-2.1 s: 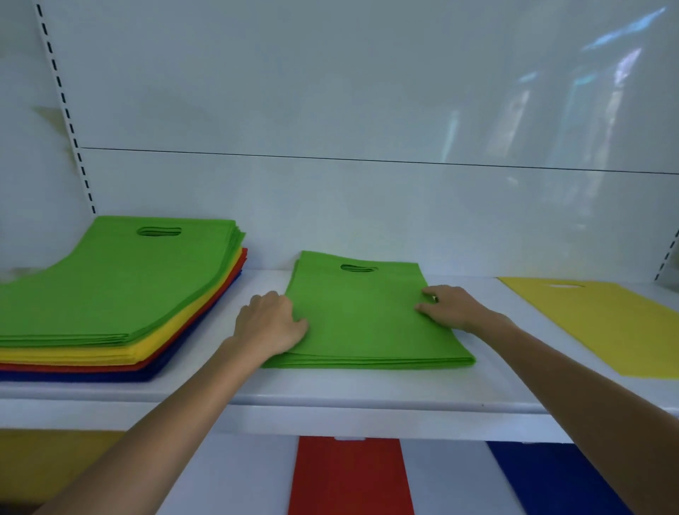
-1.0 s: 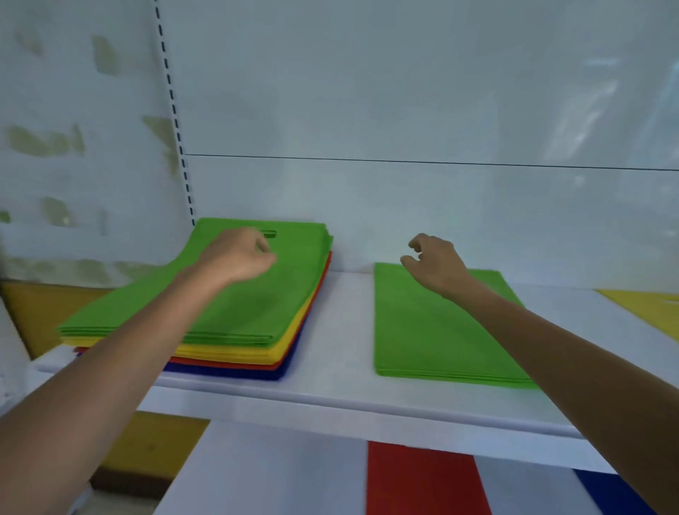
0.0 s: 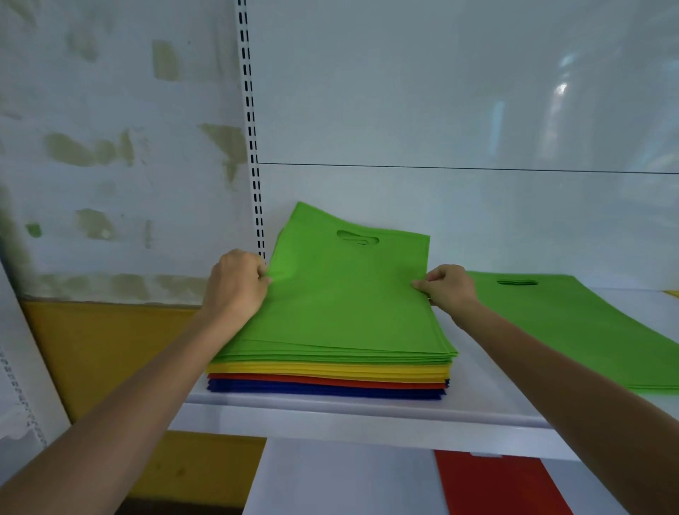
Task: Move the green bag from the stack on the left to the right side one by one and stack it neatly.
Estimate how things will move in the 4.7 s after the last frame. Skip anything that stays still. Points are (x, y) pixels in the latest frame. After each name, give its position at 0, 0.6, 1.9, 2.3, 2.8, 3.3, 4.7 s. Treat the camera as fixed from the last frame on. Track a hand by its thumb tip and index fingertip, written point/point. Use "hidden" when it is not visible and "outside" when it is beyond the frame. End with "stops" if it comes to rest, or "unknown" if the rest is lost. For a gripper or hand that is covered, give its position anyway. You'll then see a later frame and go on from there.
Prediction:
green bag with cut-out handle: (345, 285) (504, 274) (588, 325) (574, 325) (574, 325) (574, 325) hidden
green bag with cut-out handle: hidden (294, 290) (294, 290) (294, 290) (333, 288) (347, 285) (555, 325)
left hand: (268, 273)/(263, 274) (430, 249)/(415, 244) (508, 319)/(486, 302) (427, 257)/(418, 244) (264, 295)/(250, 302) (265, 282)/(272, 275) (514, 331)/(486, 326)
right hand: (415, 283)/(426, 286) (564, 234)/(556, 222) (613, 307)/(605, 304) (529, 258)/(523, 242) (399, 283)/(424, 288) (418, 278)/(426, 283) (622, 316)/(612, 307)

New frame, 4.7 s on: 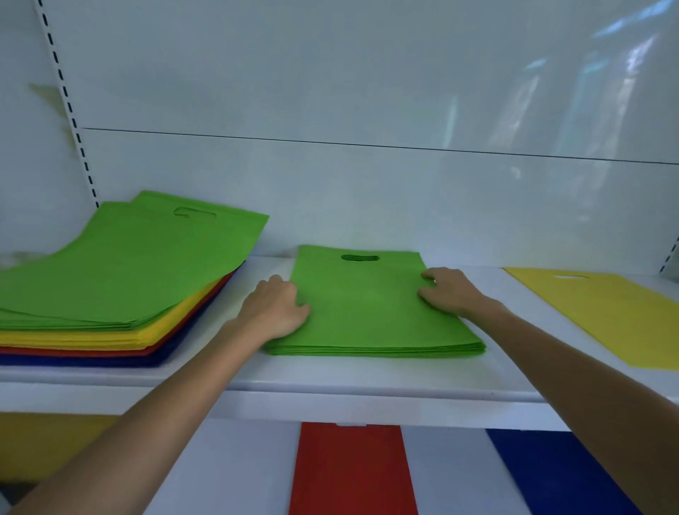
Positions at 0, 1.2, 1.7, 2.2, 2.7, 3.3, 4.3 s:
green bag with cut-out handle: (143, 260) (143, 260) (126, 252) (188, 248) (349, 249) (372, 296) (344, 303)
left hand: (305, 302)/(291, 298) (77, 244)/(61, 248) (37, 260)/(33, 242) (102, 222)/(117, 213) (275, 231)/(276, 217) (303, 298)/(301, 287) (203, 228)/(201, 219)
right hand: (424, 289)/(426, 281) (267, 238)/(279, 249) (222, 241)/(223, 237) (288, 209)/(284, 205) (420, 231)/(428, 209) (425, 289)/(428, 286) (349, 236)/(350, 224)

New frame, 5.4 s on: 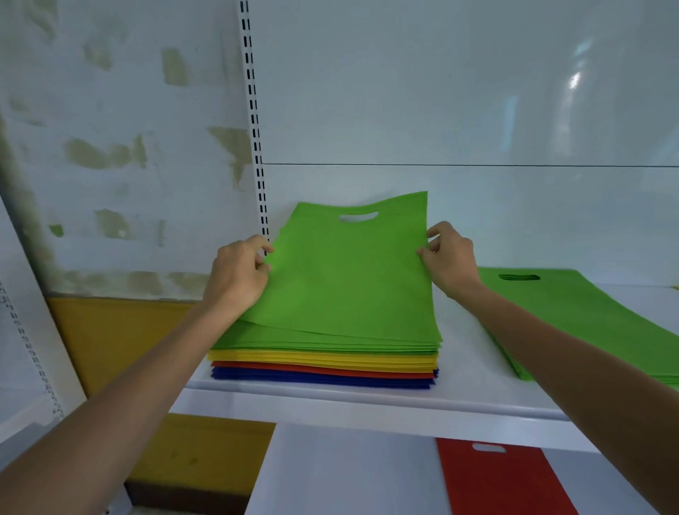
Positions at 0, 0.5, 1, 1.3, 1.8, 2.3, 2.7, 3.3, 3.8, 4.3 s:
green bag with cut-out handle: (348, 271) (513, 263) (597, 316) (588, 322) (587, 321) (583, 328) stops
green bag with cut-out handle: hidden (333, 288) (333, 288) (333, 288) (333, 288) (333, 288) (333, 288) (331, 287) (415, 284) (561, 285)
left hand: (265, 263)/(270, 249) (435, 249)/(424, 231) (520, 307)/(502, 294) (512, 324)/(491, 309) (526, 328)/(496, 310) (474, 271)/(461, 262) (333, 274)/(326, 262) (255, 289)/(253, 273) (341, 264)/(344, 249) (496, 275)/(469, 261)
right hand: (423, 245)/(427, 235) (579, 228)/(566, 222) (639, 285)/(625, 272) (621, 310)/(616, 302) (602, 310)/(597, 309) (574, 261)/(572, 248) (442, 255)/(443, 244) (397, 283)/(422, 289) (493, 256)/(486, 249) (622, 254)/(616, 235)

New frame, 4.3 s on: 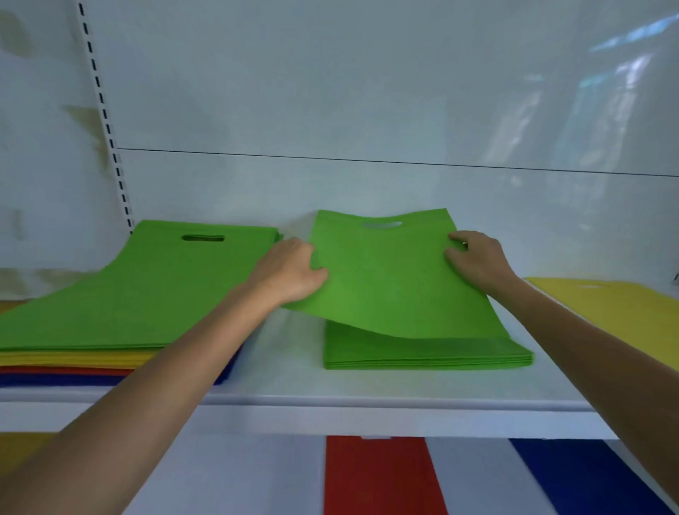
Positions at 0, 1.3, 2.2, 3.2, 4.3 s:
green bag with cut-out handle: (387, 276) (399, 318) (399, 318) (399, 318) hidden
green bag with cut-out handle: (159, 285) (159, 285) (169, 284) (271, 268) (409, 306)
left hand: (324, 266)/(309, 254) (321, 266)/(311, 256) (90, 286)/(79, 285) (213, 250)/(212, 225) (350, 316)/(334, 314)
right hand: (450, 247)/(452, 230) (435, 263)/(432, 252) (245, 272)/(267, 267) (346, 238)/(356, 214) (447, 297)/(452, 295)

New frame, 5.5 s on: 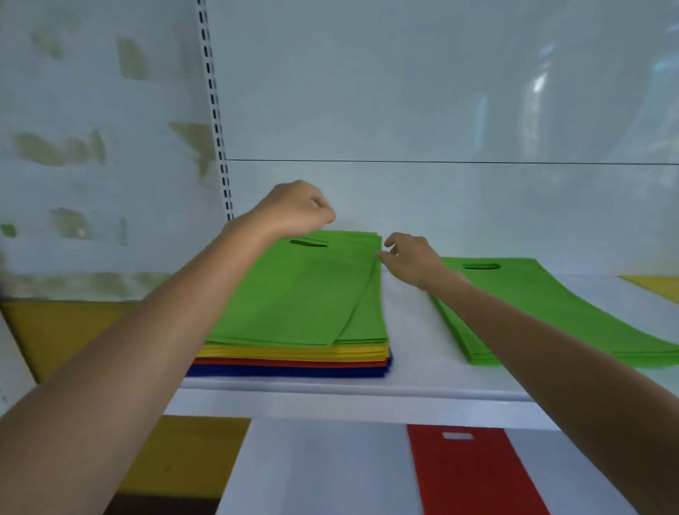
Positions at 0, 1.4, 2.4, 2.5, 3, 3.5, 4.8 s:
green bag with cut-out handle: (292, 289) (335, 279) (545, 276) (540, 282) (525, 304) (532, 305) (537, 307)
green bag with cut-out handle: hidden (330, 285) (330, 285) (330, 285) (330, 285) (330, 285) (309, 286)
left hand: (330, 209)/(332, 211) (259, 248)/(267, 252) (481, 259)/(465, 243) (475, 280)/(460, 267) (471, 312)/(456, 301) (472, 311)/(456, 306) (245, 296)/(227, 296)
right hand: (378, 249)/(387, 241) (416, 253)/(418, 245) (596, 257)/(589, 237) (593, 262)/(585, 242) (574, 297)/(564, 299) (583, 297)/(567, 297) (388, 270)/(401, 292)

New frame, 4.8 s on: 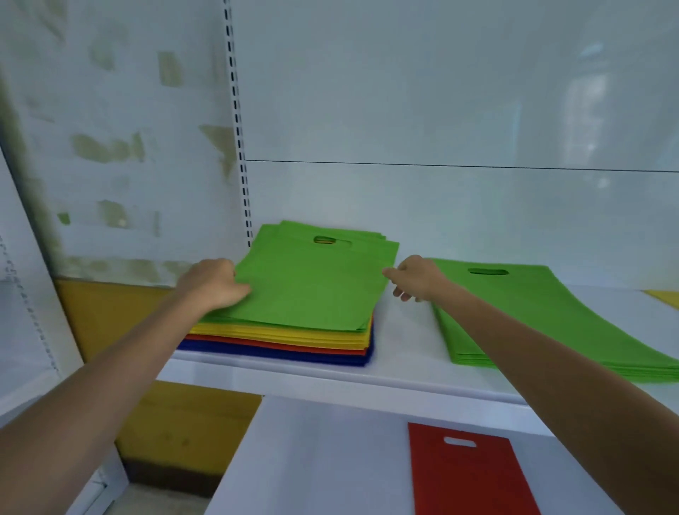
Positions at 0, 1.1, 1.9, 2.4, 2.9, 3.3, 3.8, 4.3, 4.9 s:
green bag with cut-out handle: (308, 279) (345, 268) (540, 303) (538, 310) (516, 318) stops
green bag with cut-out handle: hidden (305, 277) (305, 277) (305, 277) (305, 277) (305, 277) (295, 277) (332, 270) (527, 279)
left hand: (247, 284)/(233, 283) (262, 262)/(271, 251) (461, 300)/(454, 288) (453, 315)/(452, 313) (430, 251)/(423, 243) (272, 265)/(274, 253) (227, 278)/(216, 273) (257, 242)/(257, 235) (462, 261)/(449, 247)
right hand: (384, 269)/(395, 291) (421, 254)/(431, 230) (586, 285)/(581, 269) (575, 304)/(565, 305) (551, 258)/(550, 254) (431, 246)/(434, 234) (361, 278)/(379, 284) (406, 251)/(417, 239) (592, 264)/(589, 246)

